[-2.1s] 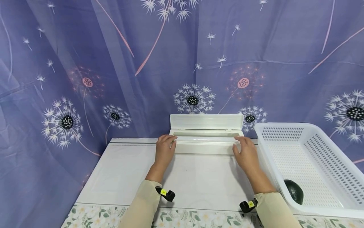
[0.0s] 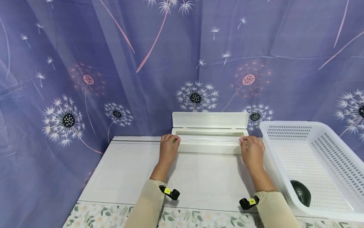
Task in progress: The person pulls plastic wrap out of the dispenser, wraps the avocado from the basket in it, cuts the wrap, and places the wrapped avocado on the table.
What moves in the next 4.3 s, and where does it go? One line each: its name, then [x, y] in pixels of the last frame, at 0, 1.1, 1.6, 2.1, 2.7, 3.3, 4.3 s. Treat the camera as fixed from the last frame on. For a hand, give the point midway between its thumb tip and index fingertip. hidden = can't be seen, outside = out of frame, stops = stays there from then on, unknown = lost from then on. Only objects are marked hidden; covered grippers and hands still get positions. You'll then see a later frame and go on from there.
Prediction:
left hand: [182, 139] [181, 137] [180, 137] [180, 136] [179, 134] [178, 133] [178, 131]
right hand: [244, 139] [245, 137] [246, 136] [247, 135] [248, 134] [249, 132] [251, 131]

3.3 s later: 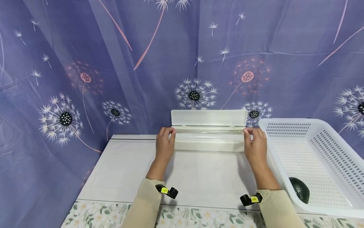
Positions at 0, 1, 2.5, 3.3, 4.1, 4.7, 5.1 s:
left hand: [177, 131] [176, 129] [175, 126] stops
right hand: [248, 130] [249, 128] [254, 126] [256, 124] [259, 123] [261, 123] [261, 124]

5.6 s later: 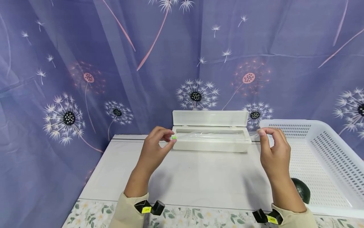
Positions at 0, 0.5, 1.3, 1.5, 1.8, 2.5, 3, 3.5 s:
clear plastic wrap: [214, 134] [214, 138] [215, 144] [215, 145] [215, 149] [214, 159] [213, 164] [211, 164]
left hand: [177, 137] [185, 149] [180, 157] [179, 159] [177, 161] [175, 170] [177, 173] [179, 174]
right hand: [263, 130] [263, 134] [264, 146] [264, 151] [263, 158] [258, 177] [254, 186] [258, 189]

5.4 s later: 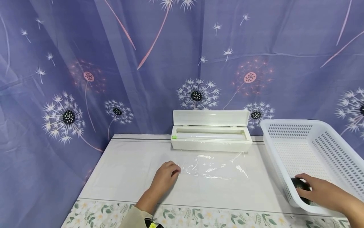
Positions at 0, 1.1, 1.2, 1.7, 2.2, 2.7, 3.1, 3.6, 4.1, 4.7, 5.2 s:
dark green avocado: hidden [301, 180] [301, 179] [300, 177] [299, 171] [294, 164] [287, 161] [277, 160] [265, 162] [253, 164] [244, 167]

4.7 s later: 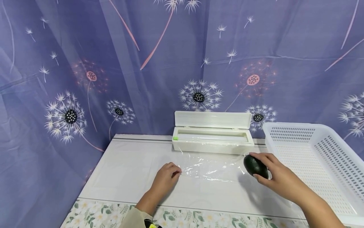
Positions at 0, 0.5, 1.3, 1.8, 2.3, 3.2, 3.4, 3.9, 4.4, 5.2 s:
clear plastic wrap: [213, 165] [213, 165] [212, 165] [208, 164] [201, 165] [197, 165] [197, 165] [196, 164] [196, 162] [196, 159]
dark green avocado: [255, 167] [247, 169] [229, 167] [221, 165] [213, 162] [207, 160] stops
left hand: [183, 174] [183, 174] [182, 174] [182, 174] [182, 173] [183, 173] [183, 173] [183, 172] [184, 168] [183, 161]
right hand: [253, 165] [245, 169] [228, 166] [220, 165] [213, 163] [207, 161] [207, 161] [209, 160] [208, 165] [208, 158]

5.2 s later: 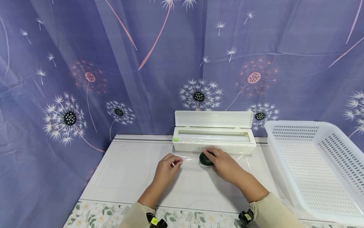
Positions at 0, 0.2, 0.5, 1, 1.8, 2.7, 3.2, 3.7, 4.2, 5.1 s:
clear plastic wrap: [197, 159] [197, 158] [197, 158] [204, 165] [208, 160] [208, 155] [206, 151] [210, 151] [211, 148] [212, 144]
dark green avocado: [207, 158] [207, 158] [207, 158] [207, 158] [210, 157] [209, 152] [207, 150] [210, 151] [211, 148] [212, 143]
left hand: [184, 162] [184, 161] [187, 158] [206, 162] [210, 157] [212, 152] [211, 148] [212, 153] [211, 149] [209, 143]
right hand: [209, 158] [209, 158] [209, 158] [209, 156] [211, 156] [215, 158] [214, 155] [213, 150] [214, 148] [217, 143]

